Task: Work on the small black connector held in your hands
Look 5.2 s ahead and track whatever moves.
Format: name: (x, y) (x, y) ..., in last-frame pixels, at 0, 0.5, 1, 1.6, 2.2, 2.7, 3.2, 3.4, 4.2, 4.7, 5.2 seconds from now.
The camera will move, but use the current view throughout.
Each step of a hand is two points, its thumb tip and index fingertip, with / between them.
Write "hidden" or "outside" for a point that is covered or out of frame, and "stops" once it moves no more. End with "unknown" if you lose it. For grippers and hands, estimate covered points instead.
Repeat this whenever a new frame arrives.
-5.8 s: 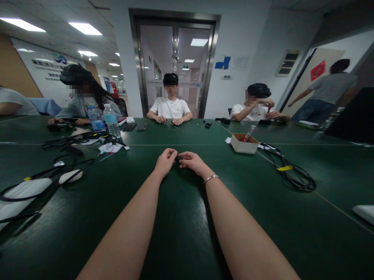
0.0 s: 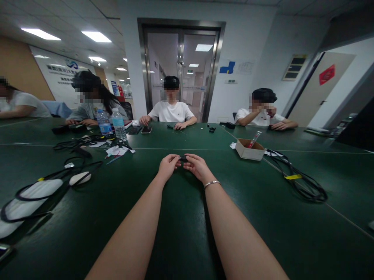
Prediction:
left hand: (179, 157)/(179, 157) (177, 158)/(176, 158) (177, 157)/(176, 158) (176, 156)/(175, 157) (176, 157)/(176, 158) (177, 156)/(176, 158) (177, 156)/(176, 159) (177, 156)/(176, 160) (176, 154)/(175, 164) stops

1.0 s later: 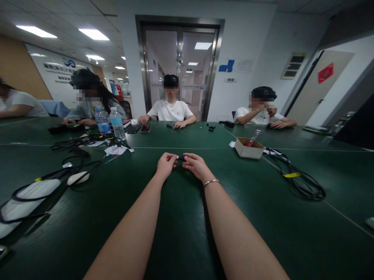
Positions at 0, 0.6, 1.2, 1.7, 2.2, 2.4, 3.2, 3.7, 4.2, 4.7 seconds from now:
left hand: (176, 156)/(175, 157) (176, 155)/(175, 156) (175, 156)/(175, 157) (176, 155)/(175, 157) (176, 155)/(175, 158) (176, 155)/(175, 159) (175, 153)/(174, 163) stops

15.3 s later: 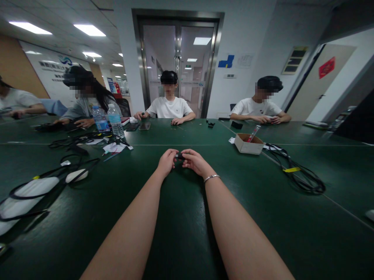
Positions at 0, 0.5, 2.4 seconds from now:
left hand: (175, 152)/(178, 153) (175, 153)/(179, 154) (139, 201)/(138, 200)

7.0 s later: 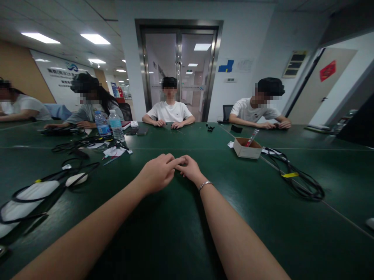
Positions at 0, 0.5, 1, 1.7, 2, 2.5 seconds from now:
left hand: (174, 171)/(184, 159) (179, 159)/(182, 158) (177, 161)/(177, 159) (178, 161)/(177, 161) stops
right hand: (175, 167)/(178, 162) (177, 164)/(177, 161) (180, 160)/(181, 158) stops

